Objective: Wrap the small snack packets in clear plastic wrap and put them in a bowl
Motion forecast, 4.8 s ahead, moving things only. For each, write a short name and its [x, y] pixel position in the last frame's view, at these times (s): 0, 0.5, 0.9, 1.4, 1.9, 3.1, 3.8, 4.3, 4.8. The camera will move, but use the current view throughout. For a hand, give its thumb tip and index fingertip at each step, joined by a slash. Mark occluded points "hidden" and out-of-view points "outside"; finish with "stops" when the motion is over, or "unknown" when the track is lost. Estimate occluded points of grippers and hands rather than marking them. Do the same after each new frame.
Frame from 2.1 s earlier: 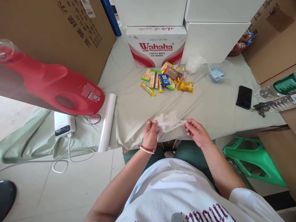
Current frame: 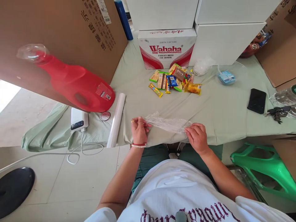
clear plastic wrap sheet: [167, 123] [165, 126] [173, 128] [171, 128] [170, 124] [174, 118] [171, 123] [168, 125] [168, 120]
left hand: [144, 115]/[143, 121] [166, 129]/[164, 133] [166, 131]/[161, 130] [165, 120]/[164, 124] [147, 108]/[149, 116] [159, 119]/[158, 110] [155, 124]/[154, 125] [140, 126]/[138, 128] [154, 105]/[153, 106]
right hand: [186, 131]/[184, 131] [180, 130]/[178, 132] [184, 123]/[182, 120] [171, 121]/[167, 121] [186, 111]/[185, 115] [175, 148]/[169, 142] [165, 118]/[165, 110] [166, 118]/[165, 110] [169, 113]/[168, 105]

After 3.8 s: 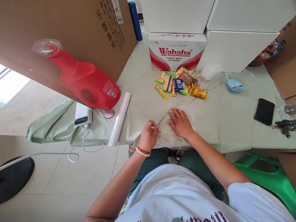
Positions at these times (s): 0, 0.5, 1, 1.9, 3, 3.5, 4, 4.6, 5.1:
clear plastic wrap sheet: [175, 126] [172, 128] [171, 123] [176, 120] [168, 120] [174, 120] [171, 124] [175, 123] [176, 121]
left hand: [158, 127]/[157, 127] [143, 127]/[141, 129] [159, 107]/[158, 107] [166, 117]/[159, 106] stops
right hand: [169, 121]/[169, 113] [170, 121]/[170, 112] [173, 116]/[173, 108] [191, 124]/[189, 114] [170, 136]/[166, 124] [206, 130]/[203, 128] [183, 122]/[184, 118] [207, 126]/[210, 124] [173, 151]/[164, 142]

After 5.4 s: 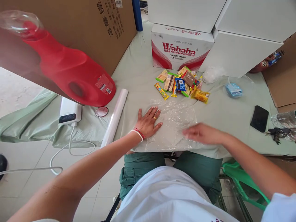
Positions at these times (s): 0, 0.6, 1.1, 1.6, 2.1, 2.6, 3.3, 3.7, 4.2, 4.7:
clear plastic wrap sheet: [173, 125] [175, 127] [177, 126] [176, 126] [176, 127] [173, 128] [169, 127] [171, 128] [170, 130] [172, 128]
blue snack packet: [180, 84] [179, 102] [172, 127] [172, 127] [172, 127] [172, 127] [170, 127] [165, 121] [167, 123] [167, 123]
red snack packet: hidden hidden [179, 85] [179, 85] [180, 85] [185, 95] [174, 129] [170, 123] [173, 125] [173, 125]
brown chocolate packet: [189, 79] [189, 79] hidden hidden hidden [190, 88] [190, 90] stops
left hand: [161, 123]/[160, 111] [161, 123]/[161, 111] [161, 123]/[161, 111] [161, 123]/[161, 111] [161, 123]/[161, 111] [161, 123]/[161, 111] [161, 123]/[160, 111] [161, 123]/[160, 111] [153, 122]/[157, 113] [151, 147]/[154, 141]
right hand: [185, 136]/[181, 134] [178, 107]/[178, 97] [184, 84]/[182, 77] [178, 88]/[181, 85] [180, 88]/[184, 86] [186, 97]/[183, 95] [176, 133]/[170, 124] [171, 127]/[167, 117] [182, 153]/[180, 134] [188, 140]/[183, 139]

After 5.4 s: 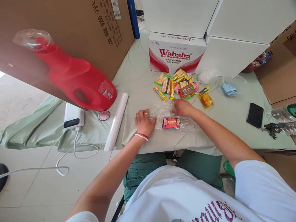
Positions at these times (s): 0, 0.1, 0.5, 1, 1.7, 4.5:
clear plastic wrap sheet: [171, 120] [170, 121] [162, 123] [166, 123] [175, 124] [229, 87]
red snack packet: [172, 123] [172, 123] [165, 123] [167, 123] [173, 123] [230, 86]
left hand: [154, 117]/[149, 111] [154, 117]/[150, 113] [152, 117]/[152, 116] [151, 123]/[153, 127] [171, 123]/[174, 123] [151, 132]/[154, 128]
right hand: [173, 110]/[173, 102] [170, 111]/[170, 105] [168, 127]/[166, 127] [170, 130]/[164, 128] [173, 135]/[166, 133] unknown

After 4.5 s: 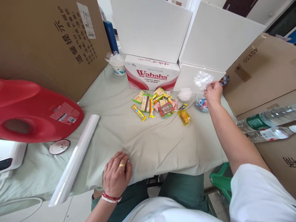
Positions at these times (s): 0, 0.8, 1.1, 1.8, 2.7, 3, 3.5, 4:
clear plastic wrap sheet: hidden [161, 151] [166, 151] [162, 147] [156, 147] [157, 152] [154, 156] [154, 154]
left hand: [127, 162]/[130, 157] [156, 158]/[152, 155] [165, 165]/[161, 159] [142, 155]/[138, 155] [148, 147]/[150, 148] [140, 143]/[143, 147] [140, 145]/[137, 150] [135, 149]/[136, 140]

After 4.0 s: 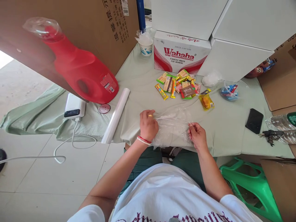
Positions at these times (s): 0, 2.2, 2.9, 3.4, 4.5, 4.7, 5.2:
clear plastic wrap sheet: [212, 80] hidden [188, 127] [188, 127] [182, 119] [201, 117] [179, 118]
left hand: [156, 120]/[157, 113] [158, 124]/[159, 126] [184, 123]/[184, 125] [170, 123]/[166, 125] [164, 122]/[163, 121] [174, 126]/[172, 127] [167, 115]/[165, 115]

